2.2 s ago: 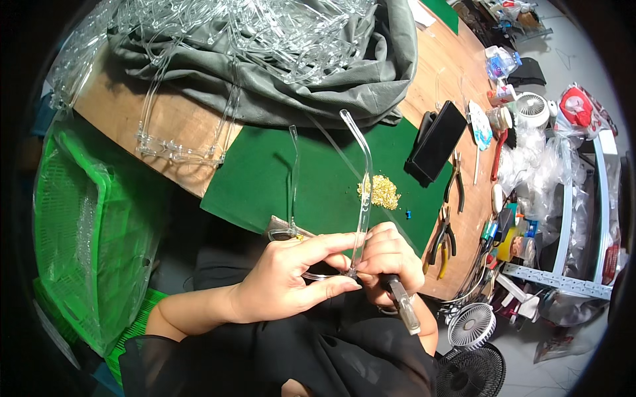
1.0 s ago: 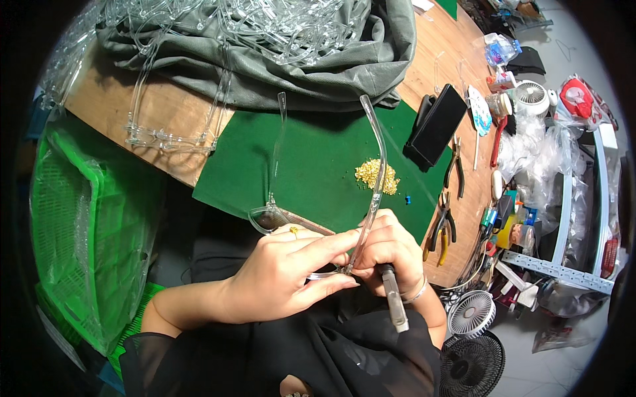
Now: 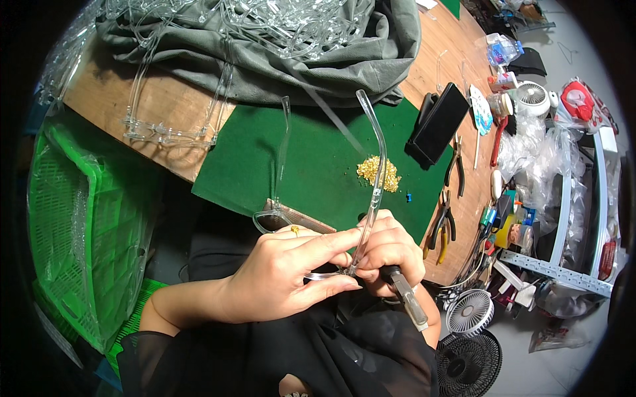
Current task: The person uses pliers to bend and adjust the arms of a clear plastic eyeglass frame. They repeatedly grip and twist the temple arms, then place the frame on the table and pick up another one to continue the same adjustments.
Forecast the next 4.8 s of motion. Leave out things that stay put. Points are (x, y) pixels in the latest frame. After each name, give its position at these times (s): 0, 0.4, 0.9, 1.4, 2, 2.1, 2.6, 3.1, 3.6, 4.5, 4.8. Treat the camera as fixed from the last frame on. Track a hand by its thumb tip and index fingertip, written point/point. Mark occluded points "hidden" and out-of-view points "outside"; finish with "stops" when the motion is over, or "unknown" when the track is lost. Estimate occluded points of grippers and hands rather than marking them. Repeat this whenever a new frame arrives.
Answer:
clear plastic eyeglass frame: (366, 228) (366, 233) (347, 230) (343, 230) (340, 215) (336, 213) (335, 215) (333, 213) (353, 220) (347, 226) (347, 227)
black-handled pliers with padded jaws: (401, 287) (406, 288) (367, 280) (364, 279) (373, 217) (375, 220) (367, 237) (380, 250) (366, 269) stops
left hand: (345, 286)/(357, 228) (345, 290)/(359, 231) (330, 287)/(347, 226) (329, 286)/(346, 227) (330, 280)/(342, 211) (326, 278)/(337, 209) (325, 278)/(341, 213) (332, 284)/(334, 209) (337, 277)/(353, 220) (330, 284)/(350, 226) (333, 282)/(351, 225)
right hand: (344, 270)/(361, 260) (350, 282)/(362, 264) (346, 296)/(346, 287) (344, 294)/(359, 283) (355, 234)/(356, 218) (355, 235)/(357, 214) (342, 251)/(346, 249) (367, 270)/(360, 280) (348, 292)/(335, 288) (347, 289)/(362, 282) (346, 286)/(366, 281)

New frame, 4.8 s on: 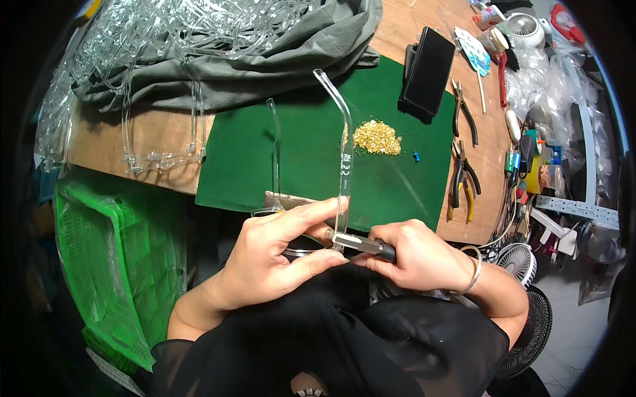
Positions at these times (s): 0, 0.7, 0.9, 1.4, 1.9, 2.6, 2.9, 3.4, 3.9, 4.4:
clear plastic eyeglass frame: (343, 202) (291, 178) (304, 182) (329, 181) (353, 195) (356, 201) (358, 202) (356, 204) stops
black-handled pliers with padded jaws: (376, 248) (374, 147) (369, 152) (385, 154) (409, 270) (410, 264) (411, 251) (405, 262) (399, 277) (399, 274)
left hand: (335, 262)/(339, 198) (309, 247)/(294, 179) (321, 256)/(305, 184) (330, 243)/(325, 178) (347, 264)/(344, 201) (348, 268)/(346, 205) (347, 269)/(347, 207) (346, 272)/(344, 212) stops
right hand: (357, 264)/(381, 256) (374, 161)/(376, 150) (368, 160)/(374, 153) (368, 159)/(376, 159) (341, 241)/(355, 234) (344, 250)/(351, 239) (341, 253)/(354, 238) (341, 253)/(351, 241) (342, 257)/(351, 245) (340, 259)/(348, 244)

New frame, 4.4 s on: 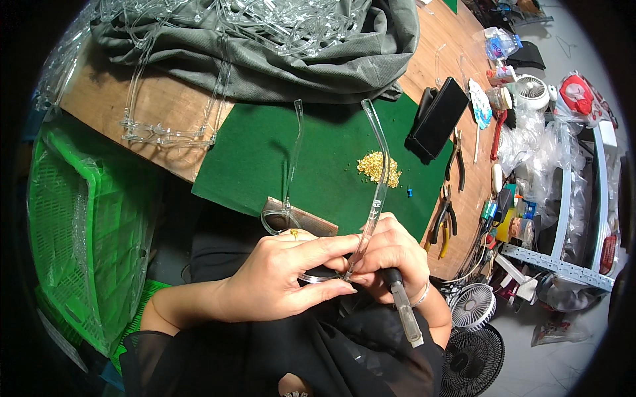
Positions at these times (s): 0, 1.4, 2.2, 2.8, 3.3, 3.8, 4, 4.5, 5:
clear plastic eyeglass frame: (367, 231) (351, 234) (345, 224) (361, 216) (366, 216) (367, 206) (362, 149) (320, 171) (321, 192)
black-handled pliers with padded jaws: (399, 297) (363, 274) (364, 270) (399, 228) (401, 234) (415, 240) (418, 192) (363, 182) (361, 188)
left hand: (342, 290)/(355, 236) (329, 288)/(351, 238) (327, 285)/(350, 229) (345, 278)/(361, 217) (355, 269)/(368, 217) (355, 260)/(366, 203) (349, 213)/(358, 153) (331, 242)/(327, 172) (331, 265)/(328, 193)
right hand: (346, 277)/(357, 265) (349, 285)/(358, 265) (347, 290)/(350, 274) (359, 247)/(349, 242) (357, 245)/(356, 244) (359, 235)/(373, 224) (380, 184)/(385, 177) (368, 192)/(370, 180) (363, 195)/(366, 185)

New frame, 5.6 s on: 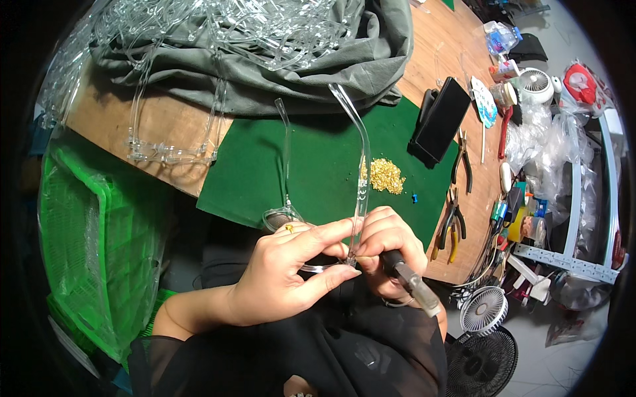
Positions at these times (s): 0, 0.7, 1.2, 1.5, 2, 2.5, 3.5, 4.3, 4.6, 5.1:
clear plastic eyeglass frame: (358, 218) (363, 225) (362, 228) (356, 233) (360, 242) (360, 249) (329, 202) hidden hidden hidden
black-handled pliers with padded jaws: (406, 275) (402, 285) (407, 287) (372, 269) (366, 273) (360, 274) (382, 225) (385, 223) (373, 235) (360, 238)
left hand: (342, 275)/(350, 220) (344, 283)/(351, 232) (342, 281)/(353, 235) (332, 278)/(350, 238) (325, 284)/(348, 250) (338, 284)/(346, 255) (330, 275)/(331, 193) (247, 136)/(243, 106) (330, 40)/(333, 30) outside/(397, 7)
right hand: (348, 253)/(362, 250) (344, 267)/(361, 255) (354, 271)/(367, 252) (368, 272)/(364, 248) (365, 278)/(373, 263) (363, 270)/(377, 264) (362, 233)/(367, 222) (364, 235)/(368, 222) (356, 237)/(362, 224) (354, 239)/(359, 226)

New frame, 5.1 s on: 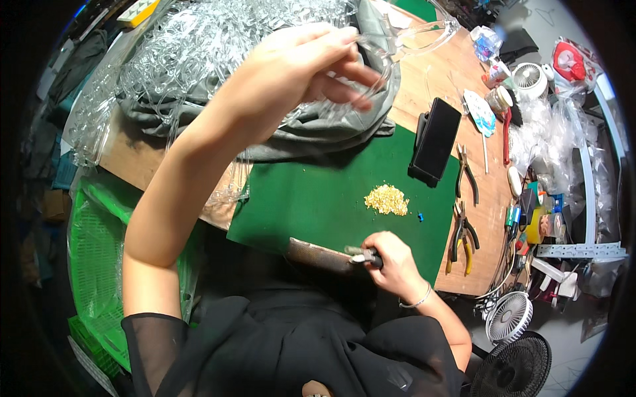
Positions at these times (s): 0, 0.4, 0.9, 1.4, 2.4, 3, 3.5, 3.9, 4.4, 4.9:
black-handled pliers with padded jaws: (371, 257) (291, 171) (369, 246) (371, 222) (404, 295) (407, 294) (404, 303) (401, 306) (408, 305) (375, 299)
clear plastic eyeglass frame: (390, 52) (285, 156) (299, 224) (296, 228) (320, 247) (324, 249) (327, 252) (324, 252) (331, 251) (322, 255)
left hand: (341, 36)/(348, 58) (257, 271)/(262, 158) (322, 305)/(328, 245) (329, 290)/(312, 218) (356, 311)/(358, 244) (358, 315)/(361, 248) (360, 315)/(365, 254) (357, 317)/(362, 253) (351, 315)/(361, 258) (339, 318)/(354, 268)
right hand: (366, 259)/(368, 246) (306, 193)/(305, 174) (375, 254)/(376, 227) (372, 230)/(377, 222) (355, 284)/(366, 278) (356, 287)/(369, 279) (354, 292)/(366, 281) (352, 292)/(364, 282) (362, 296)/(372, 281) (375, 306)/(370, 283)

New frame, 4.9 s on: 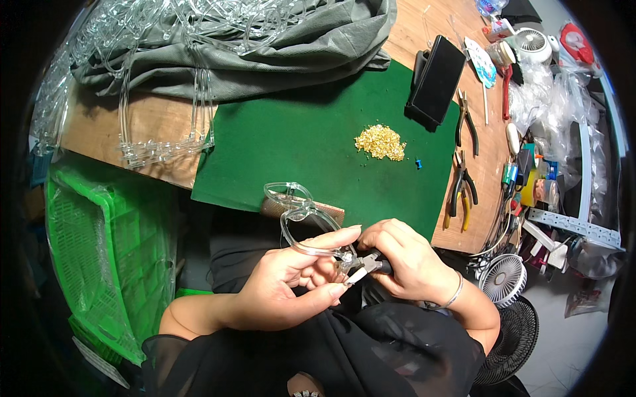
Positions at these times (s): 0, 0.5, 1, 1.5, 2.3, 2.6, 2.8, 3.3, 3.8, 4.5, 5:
black-handled pliers with padded jaws: (372, 263) (366, 271) (366, 273) (365, 260) (384, 212) (382, 208) (380, 205) (379, 201) (398, 194) (409, 193) (412, 195)
clear plastic eyeglass frame: (307, 211) (318, 204) (324, 194) (316, 194) (293, 173) (288, 184) (301, 165) (284, 145) (289, 142) (287, 140) (282, 140)
left hand: (332, 292)/(348, 228) (344, 306)/(360, 248) (359, 285)/(368, 250) (364, 301)/(361, 237) (342, 260)/(328, 167) (326, 239)/(321, 155) (319, 211)/(325, 155) (324, 214)/(329, 156) (332, 217)/(337, 162) (334, 227)/(339, 182) (331, 230)/(338, 184)
right hand: (371, 270)/(366, 245) (364, 265)/(370, 252) (367, 261)/(370, 249) (363, 257)/(364, 231) (364, 231)/(374, 205) (367, 219)/(370, 203) (365, 219)/(369, 202) (362, 218)/(367, 197) (375, 208)/(378, 194) (382, 204)/(384, 193) (384, 205)/(385, 194)

